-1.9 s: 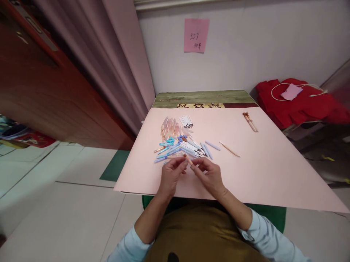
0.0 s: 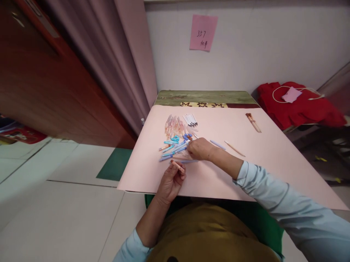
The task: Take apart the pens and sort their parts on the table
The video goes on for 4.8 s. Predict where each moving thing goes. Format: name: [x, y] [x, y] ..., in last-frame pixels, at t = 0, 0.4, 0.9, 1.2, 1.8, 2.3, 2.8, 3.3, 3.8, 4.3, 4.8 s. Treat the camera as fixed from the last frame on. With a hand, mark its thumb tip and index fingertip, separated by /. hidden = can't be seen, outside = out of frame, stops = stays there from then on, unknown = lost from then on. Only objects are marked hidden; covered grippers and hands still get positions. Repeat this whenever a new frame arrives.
short peach upper pen barrel: [179, 167] [179, 167] [182, 164] [193, 156] [191, 151] [197, 159] [200, 167] [199, 167] [195, 170] [197, 169] [202, 169]
tiny metal pen spring: hidden hidden hidden hidden hidden [215, 158] [208, 166] [208, 165] [206, 166] [203, 171] [207, 171]
left hand: [178, 165]/[180, 166] [178, 165]/[180, 166] [183, 163]/[184, 164] [195, 155]/[196, 155] [192, 149]/[191, 150] [197, 158]/[198, 158] [199, 165]/[201, 165] [197, 164]/[200, 167] [198, 168]/[197, 168] [199, 169]/[198, 168] [195, 169]/[199, 167]
right hand: [193, 152]/[192, 153] [194, 152]/[193, 150] [205, 156]/[201, 155] [206, 158]/[204, 157] [216, 158]/[209, 153] [219, 159]/[217, 158] [212, 170]/[208, 167] [213, 169]/[208, 165] [209, 169]/[206, 167] [206, 173]/[202, 168] [211, 174]/[207, 168]

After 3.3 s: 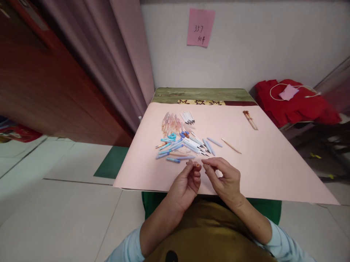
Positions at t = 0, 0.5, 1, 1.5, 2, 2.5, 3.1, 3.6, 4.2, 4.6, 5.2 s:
short peach upper pen barrel: [194, 164] [190, 167] [192, 166] [197, 166] [198, 172] [196, 169] [168, 154] [161, 145] [174, 140] [188, 143] [196, 149]
tiny metal pen spring: [203, 162] [201, 163] [198, 168] [201, 168] [202, 174] [201, 174] hidden hidden hidden hidden hidden
left hand: [193, 161]/[195, 164] [193, 165]/[193, 165] [194, 166]/[194, 165] [190, 166]/[195, 165] [190, 167]/[193, 168] [192, 167]/[196, 166] [164, 154]/[166, 152] [156, 145]/[158, 142] [170, 141]/[172, 139] [185, 142]/[187, 142] [193, 146]/[194, 148]
right hand: [208, 166]/[203, 162] [204, 166]/[201, 164] [201, 170]/[197, 166] [206, 171]/[201, 165] [205, 176]/[202, 172] [202, 176]/[201, 170] [202, 163]/[200, 162] [194, 157]/[194, 158] [201, 155]/[200, 154] [203, 145]/[202, 143] [212, 151]/[210, 146]

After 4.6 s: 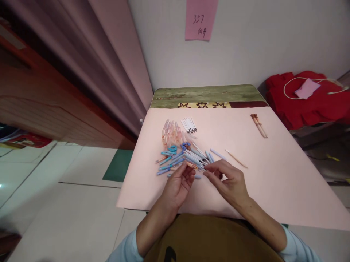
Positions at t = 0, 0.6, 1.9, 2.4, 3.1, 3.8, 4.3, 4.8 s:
short peach upper pen barrel: [190, 164] [199, 172] [174, 164] [166, 169] [187, 170] [201, 169] [195, 167] [186, 165]
tiny metal pen spring: hidden hidden hidden hidden [191, 171] [205, 170] [220, 190] [208, 175]
left hand: [187, 163]/[188, 163] [196, 169]/[197, 170] [171, 164]/[172, 162] [163, 167]/[165, 167] [184, 167]/[185, 168] [197, 166]/[198, 167] [191, 165]/[191, 165] [182, 165]/[184, 164]
right hand: [207, 173]/[205, 169] [216, 178]/[214, 173] [204, 171]/[203, 172] [193, 169]/[194, 171] [193, 171]/[194, 168] [208, 171]/[205, 169] [220, 169]/[219, 169] [212, 178]/[211, 178]

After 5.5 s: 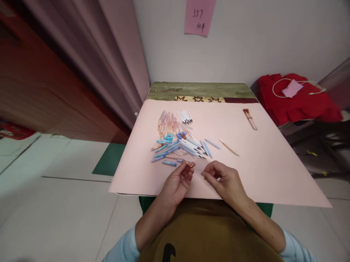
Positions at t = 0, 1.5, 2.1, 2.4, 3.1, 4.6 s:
short peach upper pen barrel: [190, 164] [181, 171] [182, 171] [186, 170] [200, 177] [186, 169]
long beige lower pen barrel with refill: [230, 148] [230, 148] [230, 148] [230, 148] [230, 148] [213, 177]
left hand: [186, 163]/[188, 163] [177, 169]/[179, 169] [178, 169]/[180, 169] [186, 170]/[186, 170] [201, 176]/[201, 177] [186, 167]/[186, 168]
right hand: [204, 174]/[206, 176] [192, 159]/[187, 163] [193, 164]/[192, 163] [193, 175]/[195, 177] [205, 181]/[211, 180] [216, 182]/[213, 177]

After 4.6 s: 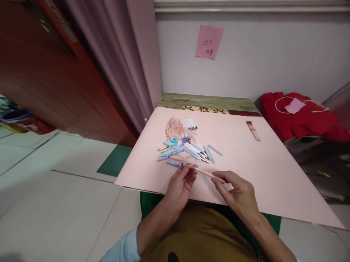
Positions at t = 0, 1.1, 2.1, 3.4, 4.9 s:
short peach upper pen barrel: [189, 167] [192, 170] [192, 170] [193, 170] [178, 163]
long beige lower pen barrel with refill: [213, 177] [212, 181] [209, 181] [212, 185] [174, 185]
left hand: [189, 165]/[189, 166] [200, 172]/[196, 170] [200, 174]/[194, 170] [202, 174]/[200, 173] [177, 166]/[181, 168]
right hand: [216, 180]/[214, 176] [212, 184]/[215, 172] [215, 184]/[218, 191] [211, 185]/[212, 186] [187, 141]/[190, 142]

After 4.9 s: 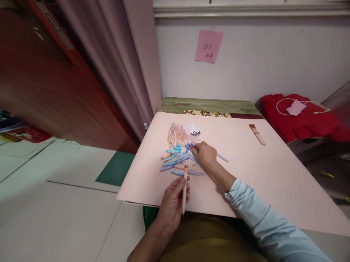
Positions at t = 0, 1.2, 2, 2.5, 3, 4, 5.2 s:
short peach upper pen barrel: [185, 174] [200, 183] [209, 182] [203, 168] [230, 136] [253, 128] [260, 130]
long beige lower pen barrel with refill: [184, 199] [193, 210] [211, 213] [213, 183] [235, 149] [258, 137] [264, 137]
small brown pen topper: [192, 146] [206, 168] [208, 167] [197, 158] [227, 127] [251, 122] [256, 124]
left hand: [186, 178]/[189, 179] [198, 187]/[200, 188] [208, 189]/[208, 190] [206, 174]/[203, 173] [181, 159]/[175, 154] [162, 163]/[150, 157] [160, 168]/[154, 160]
right hand: [192, 147]/[195, 149] [205, 168]/[204, 166] [207, 165]/[202, 166] [210, 186]/[210, 186] [235, 156]/[233, 158] [264, 136]/[264, 138] [226, 151]/[224, 152]

